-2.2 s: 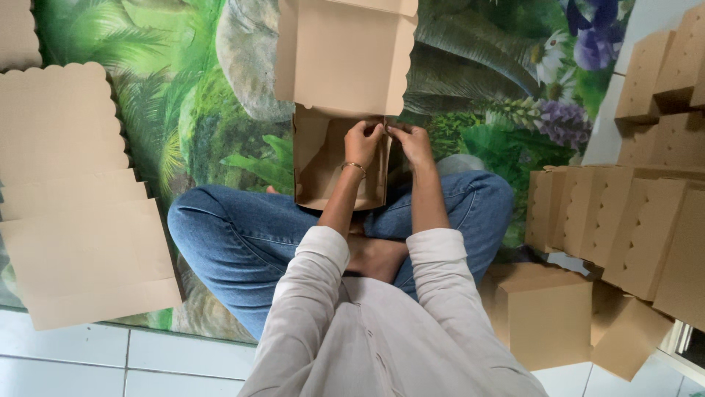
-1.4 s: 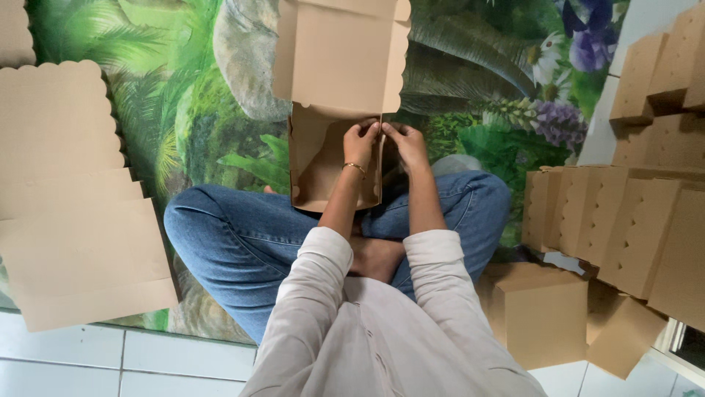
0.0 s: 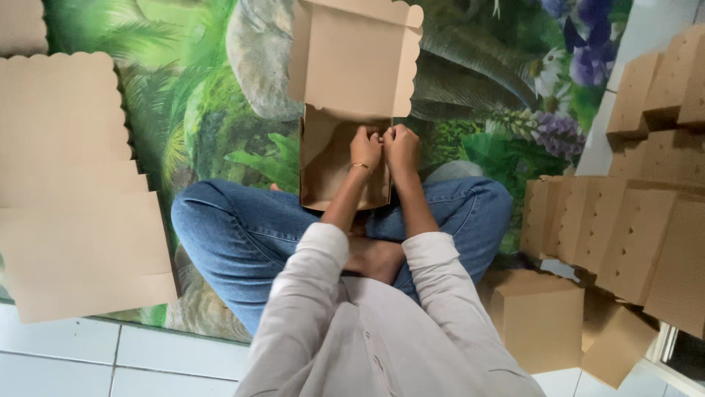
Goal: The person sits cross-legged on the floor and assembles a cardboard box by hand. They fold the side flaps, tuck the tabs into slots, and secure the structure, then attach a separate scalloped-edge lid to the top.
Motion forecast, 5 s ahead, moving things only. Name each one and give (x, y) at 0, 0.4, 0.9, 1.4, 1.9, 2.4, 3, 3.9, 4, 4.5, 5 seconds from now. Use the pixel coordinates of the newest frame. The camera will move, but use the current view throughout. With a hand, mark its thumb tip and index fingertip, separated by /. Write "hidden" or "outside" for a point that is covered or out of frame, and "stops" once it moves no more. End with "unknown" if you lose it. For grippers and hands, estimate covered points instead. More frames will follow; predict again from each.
left hand: (377, 133)/(377, 131) (304, 125)/(296, 122) (299, 125)/(296, 125) (305, 126)/(301, 130) (309, 126)/(303, 127) (302, 120)/(297, 122) (292, 113)/(297, 115) (295, 133)/(297, 130) (301, 133)/(293, 130) (302, 135)/(303, 138) (309, 137)/(308, 139)
right hand: (389, 129)/(393, 135) (382, 122)/(391, 115) (309, 111)/(312, 122) (309, 125)/(311, 124) (308, 129)/(309, 124) (304, 150)/(307, 140) (305, 149)/(309, 145) (303, 128)/(304, 127) (305, 131)/(307, 127) (304, 134)/(304, 132) (304, 136)/(305, 133)

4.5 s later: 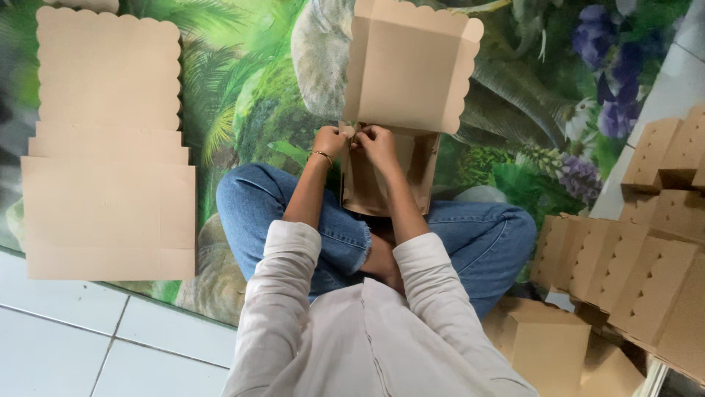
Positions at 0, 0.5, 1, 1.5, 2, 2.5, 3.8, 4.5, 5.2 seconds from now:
cardboard box with scalloped lid: (398, 127) (399, 128) (396, 128) (394, 128) (395, 126) (396, 125) (391, 122) (393, 126) (398, 167)
left hand: (346, 135)/(345, 138) (355, 138)/(351, 139) (354, 138)/(349, 140) (352, 137)/(350, 138) (346, 142)/(343, 144) (350, 139)/(346, 137) (349, 135)/(347, 127) (345, 106)/(342, 89) (358, 139)/(369, 122)
right hand: (355, 134)/(355, 132) (357, 136)/(356, 132) (357, 135)/(358, 136) (356, 138)/(355, 136) (355, 139)/(353, 137) (355, 136)/(356, 134) (353, 132)/(349, 137) (447, 118)/(451, 104) (455, 150)/(444, 138)

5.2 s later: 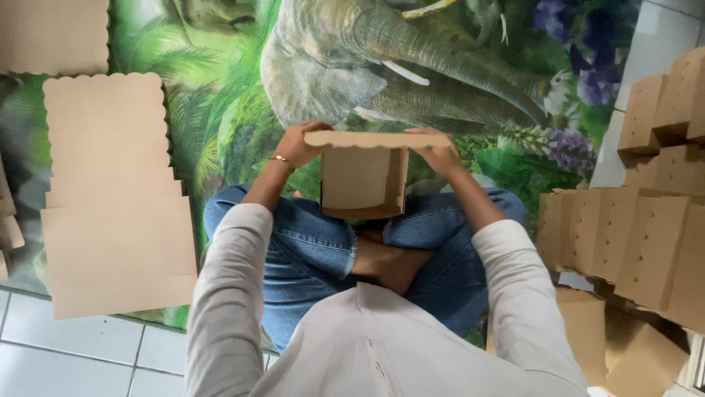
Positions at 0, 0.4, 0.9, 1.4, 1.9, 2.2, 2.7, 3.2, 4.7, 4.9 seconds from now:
cardboard box with scalloped lid: (367, 165) (370, 143) (362, 168) (362, 174) (363, 177) (363, 176) (367, 175) (360, 155) (401, 157) (402, 157)
left hand: (326, 145)/(334, 128) (333, 119)/(320, 120) (321, 129)/(337, 124) (311, 144)/(335, 130) (349, 128)/(347, 126) (348, 127)/(346, 127) (330, 197)/(324, 148) (323, 190)/(333, 178) (451, 166)/(439, 169) (456, 171)/(449, 173)
right hand: (417, 140)/(406, 130) (403, 122)/(413, 108) (404, 141)/(388, 132) (401, 112)/(395, 97) (353, 124)/(354, 124) (371, 125)/(373, 127) (434, 201)/(417, 158) (410, 193)/(398, 179) (463, 169)/(466, 164) (465, 172)/(467, 168)

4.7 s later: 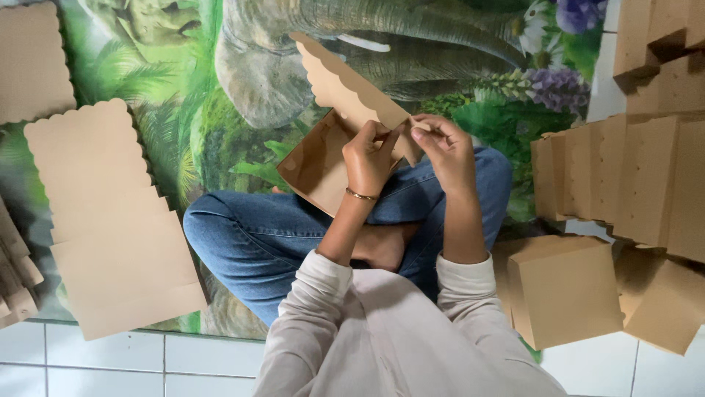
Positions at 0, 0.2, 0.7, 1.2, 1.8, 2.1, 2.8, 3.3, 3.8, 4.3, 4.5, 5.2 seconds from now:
cardboard box with scalloped lid: (347, 132) (348, 132) (344, 135) (343, 134) (343, 133) (346, 131) (357, 123) (366, 121) (384, 106) (367, 234) (355, 251) (348, 258)
left hand: (401, 132)/(389, 137) (406, 136)/(398, 139) (399, 141)/(391, 145) (386, 141)/(389, 144) (390, 143)/(388, 140) (397, 142)/(395, 144) (398, 127)/(411, 129) (422, 121)/(423, 110) (304, 105)/(295, 94) (276, 138)/(274, 117) (300, 161)/(304, 152) (293, 187)/(297, 193)
right hand: (411, 132)/(414, 126) (414, 135)/(416, 131) (406, 138)/(409, 133) (405, 142)/(410, 138) (409, 138)/(411, 138) (409, 137)/(411, 138) (396, 139)/(405, 136) (431, 100)/(447, 84) (453, 8)/(454, 12) (412, 120)/(413, 113) (329, 169)/(325, 134) (297, 191)/(289, 194)

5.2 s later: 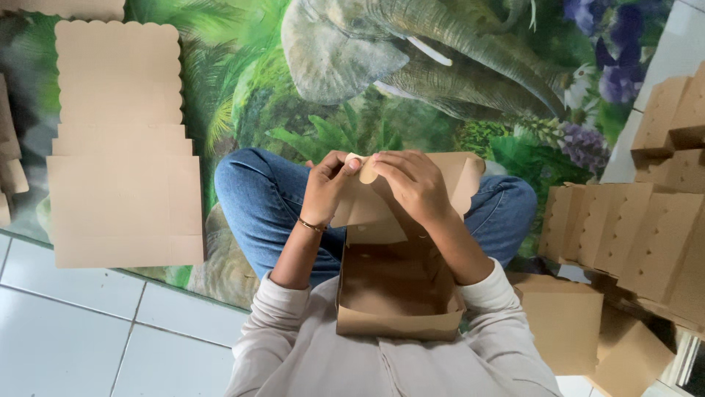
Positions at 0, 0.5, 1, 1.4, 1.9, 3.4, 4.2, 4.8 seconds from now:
left hand: (356, 162)/(356, 169) (361, 166)/(364, 173) (369, 173)/(370, 172) (384, 172)/(380, 170) (393, 175)/(381, 168) (383, 162)/(385, 171) (386, 158)/(371, 142) (389, 142)/(389, 139)
right hand: (379, 164)/(370, 165) (379, 168)/(373, 169) (389, 184)/(393, 176) (392, 180)/(393, 177) (401, 175)/(402, 178) (400, 186)/(394, 177) (415, 164)/(419, 162) (409, 162)/(412, 163)

